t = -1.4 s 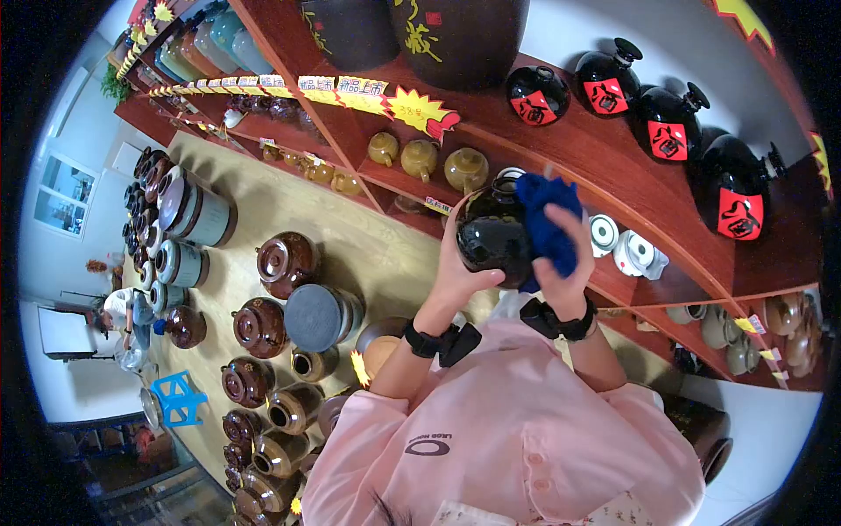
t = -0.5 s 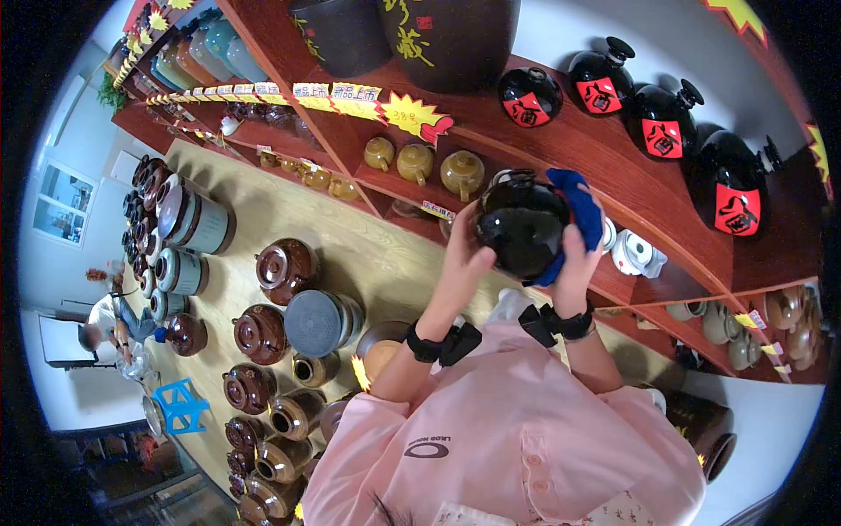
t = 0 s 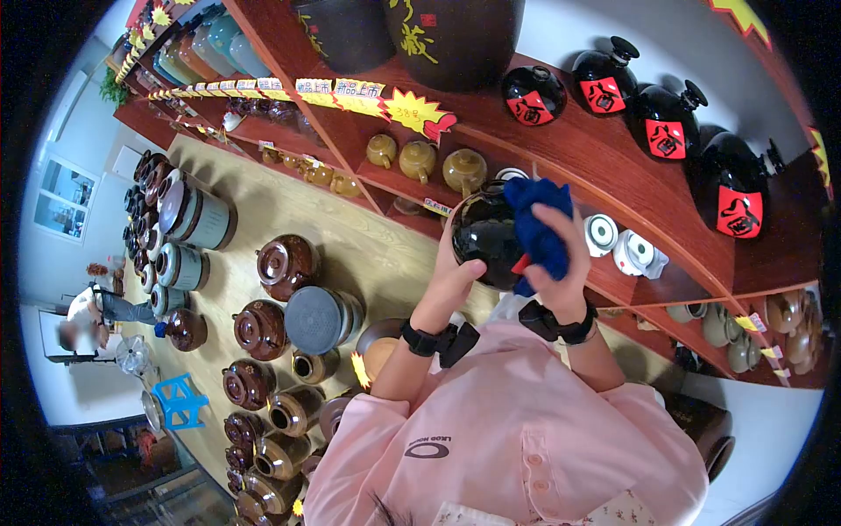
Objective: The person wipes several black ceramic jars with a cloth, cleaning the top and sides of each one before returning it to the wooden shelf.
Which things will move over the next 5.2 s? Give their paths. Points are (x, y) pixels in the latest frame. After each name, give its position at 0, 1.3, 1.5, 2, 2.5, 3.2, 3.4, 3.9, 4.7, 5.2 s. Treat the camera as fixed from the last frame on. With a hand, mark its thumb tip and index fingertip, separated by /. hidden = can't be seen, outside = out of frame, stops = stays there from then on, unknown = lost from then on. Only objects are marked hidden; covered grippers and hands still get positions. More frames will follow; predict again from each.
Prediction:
small round black jar with red label: (491, 237) (502, 248) (516, 260) (529, 225) (505, 237) (500, 232) (513, 219) (536, 234) (498, 200) (475, 191)
blue cloth: (540, 224) (557, 217) (538, 199) (581, 208) (539, 202) (552, 207) (546, 271) (563, 193) (552, 244) (535, 243)
left hand: (482, 263)/(476, 203) (502, 307)/(470, 187) (499, 321)/(481, 190) (511, 263)/(476, 199) (518, 284)/(473, 187) (502, 270)/(462, 193) (500, 254)/(467, 191) (543, 289)/(502, 180) (519, 250)/(456, 164) (491, 231)/(430, 172)
right hand: (515, 267)/(534, 207) (559, 244)/(555, 191) (579, 224)/(535, 207) (589, 214)/(558, 185) (547, 199)/(529, 177) (560, 195)/(537, 176) (575, 214)/(542, 187) (579, 210)/(548, 189) (572, 209)/(541, 198) (552, 215)/(521, 226)

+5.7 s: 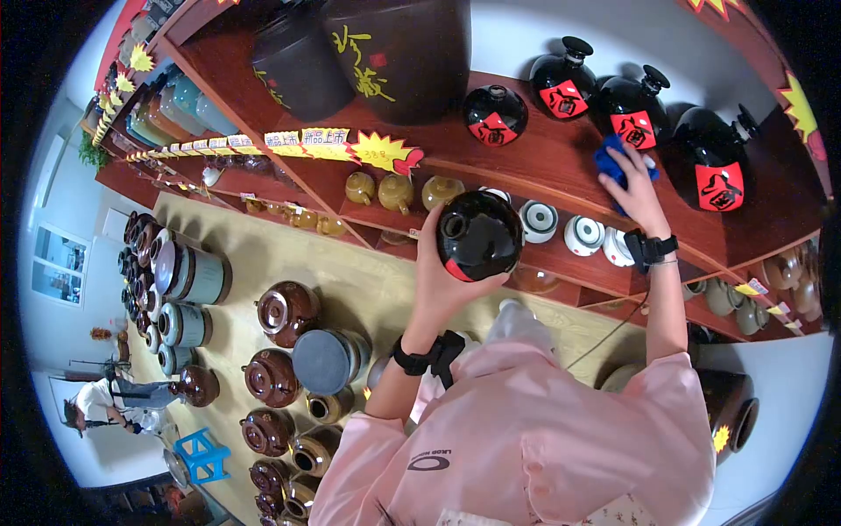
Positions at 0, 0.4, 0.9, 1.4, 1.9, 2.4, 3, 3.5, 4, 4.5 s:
small round black jar with red label: (480, 235) (498, 226) (511, 202) (532, 76) (508, 41) (499, 69) stops
blue cloth: (618, 164) (609, 180) stops
left hand: (501, 278)/(438, 205) (514, 263)/(464, 191) (528, 240)/(479, 157) (545, 145)/(486, 81) (539, 166)/(518, 127) (518, 186)/(500, 157) (512, 200)/(496, 176) (534, 221)/(525, 193) (543, 233)/(533, 207) (554, 208)/(546, 177)
right hand: (605, 177)/(611, 149) (561, 188)/(566, 156) (502, 194)/(514, 171) (536, 43)/(542, 37) (509, 15)/(516, 12) (497, 47)/(504, 41) (495, 58)/(497, 48) (564, 53)/(572, 25) (563, 62)/(572, 37) (572, 61)/(576, 32)

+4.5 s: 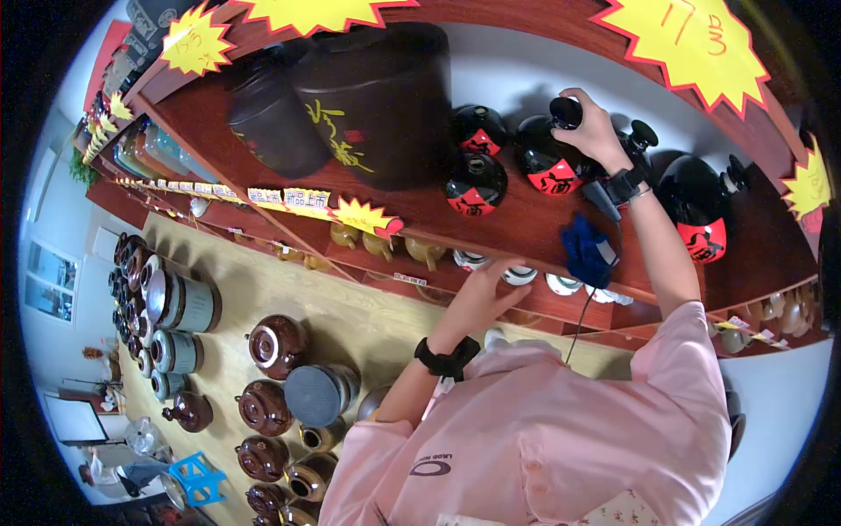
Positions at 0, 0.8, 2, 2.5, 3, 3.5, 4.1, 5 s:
blue cloth: (587, 251) (587, 251) (593, 242) (580, 212) (581, 197) (578, 178) (640, 212) (586, 196)
black stoppered jar with red label: (552, 153) (561, 212) (562, 216) (562, 223) (561, 229) (554, 214) (561, 208) (555, 198)
left hand: (527, 293)/(521, 260) (573, 222)/(550, 182) (580, 216)/(558, 178) (570, 215)/(572, 189) (577, 208)/(569, 184) (559, 189)/(550, 163) (568, 195)/(558, 172) (561, 193)/(555, 173)
right hand: (556, 129)/(563, 94) (566, 200)/(569, 155) (592, 247)/(599, 229) (564, 240)/(573, 205) (573, 189)/(581, 170) (582, 170)/(587, 158) (648, 211)/(641, 202) (565, 209)/(595, 180)

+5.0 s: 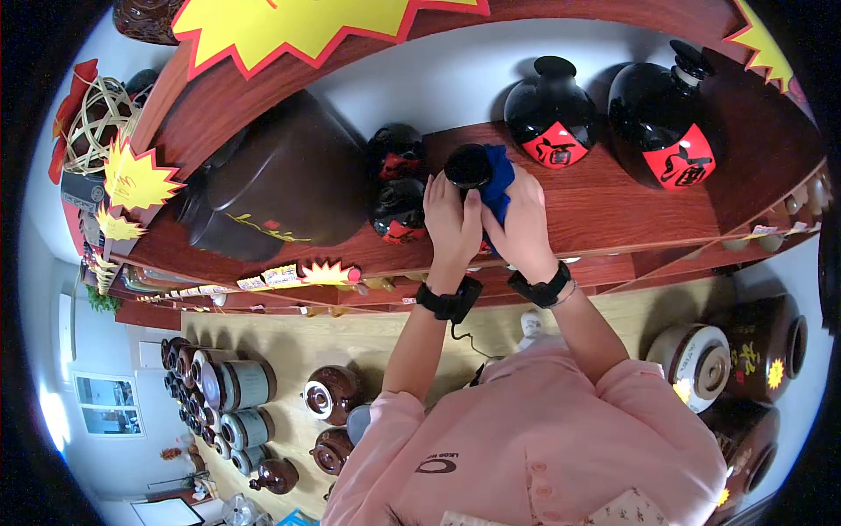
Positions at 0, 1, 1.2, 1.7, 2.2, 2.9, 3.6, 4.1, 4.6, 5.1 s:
blue cloth: (498, 181) (505, 183) (517, 175) (542, 217) (518, 196) (543, 215) (546, 217) (545, 216) (521, 182) (546, 213)
black stoppered jar with red label: (476, 195) (481, 202) (485, 204) (496, 212) (489, 207) (501, 215) (505, 213) (497, 210) stops
left hand: (472, 190)/(461, 169) (486, 187)/(471, 172) (487, 187)/(472, 173) (499, 199)/(484, 172) (503, 199)/(478, 173) (504, 207)/(482, 174) (502, 207)/(456, 177) (500, 209)/(466, 177) stops
right hand: (483, 206)/(503, 158) (498, 171)/(503, 170) (513, 150)/(502, 157) (551, 200)/(538, 191) (513, 194)/(516, 172) (557, 190)/(528, 183) (560, 201)/(532, 192) (555, 204)/(543, 191) (515, 169)/(510, 167) (551, 194)/(523, 188)

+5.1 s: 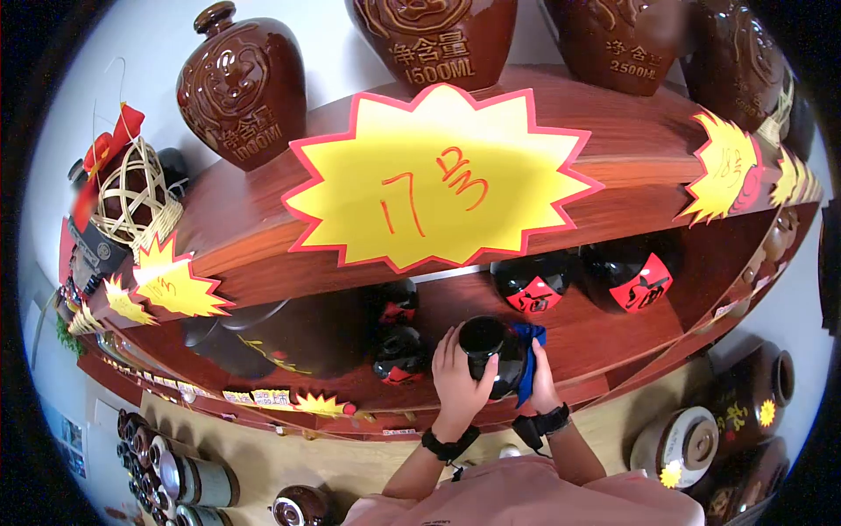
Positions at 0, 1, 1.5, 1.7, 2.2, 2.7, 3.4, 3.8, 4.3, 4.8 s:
blue cloth: (528, 355) (515, 336) (526, 346) (530, 349) (516, 341) (532, 343) (513, 346) (518, 325) (528, 342) (515, 349)
left hand: (494, 357)/(467, 329) (494, 360)/(468, 330) (519, 380)/(467, 344) (516, 381)/(471, 335) (507, 387)/(484, 329) (509, 383)/(482, 330) (508, 390)/(486, 337) (507, 389)/(482, 335) (516, 389)/(474, 337) (504, 397)/(478, 334)
right hand: (532, 340)/(508, 336) (509, 333)/(504, 324) (529, 336)/(513, 329) (531, 342)/(522, 331) (503, 345)/(512, 322) (534, 329)/(528, 321) (503, 362)/(513, 332) (517, 325)/(511, 314) (532, 332)/(518, 331) (514, 352)/(520, 324)

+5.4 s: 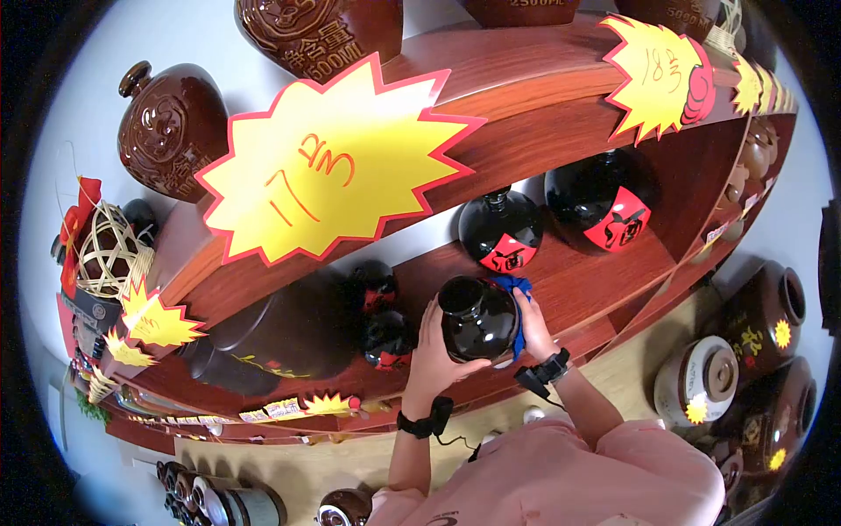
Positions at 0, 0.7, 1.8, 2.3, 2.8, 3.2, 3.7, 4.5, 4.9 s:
blue cloth: (516, 302) (511, 294) (515, 292) (496, 305) (514, 288) (516, 294) (485, 319) (516, 303) (518, 307)
left hand: (489, 362)/(443, 298) (495, 348)/(454, 293) (508, 343)/(450, 302) (497, 354)/(463, 300) (497, 354)/(458, 300) (511, 351)/(457, 306) (495, 356)/(457, 302) (497, 361)/(448, 308) (481, 365)/(443, 304)
right hand: (516, 288)/(500, 288) (508, 313)/(510, 286) (520, 289)/(513, 291) (493, 334)/(498, 301) (519, 284)/(506, 280) (520, 293)/(509, 291) (487, 333)/(488, 298) (517, 291)/(516, 302) (518, 292)/(512, 299)

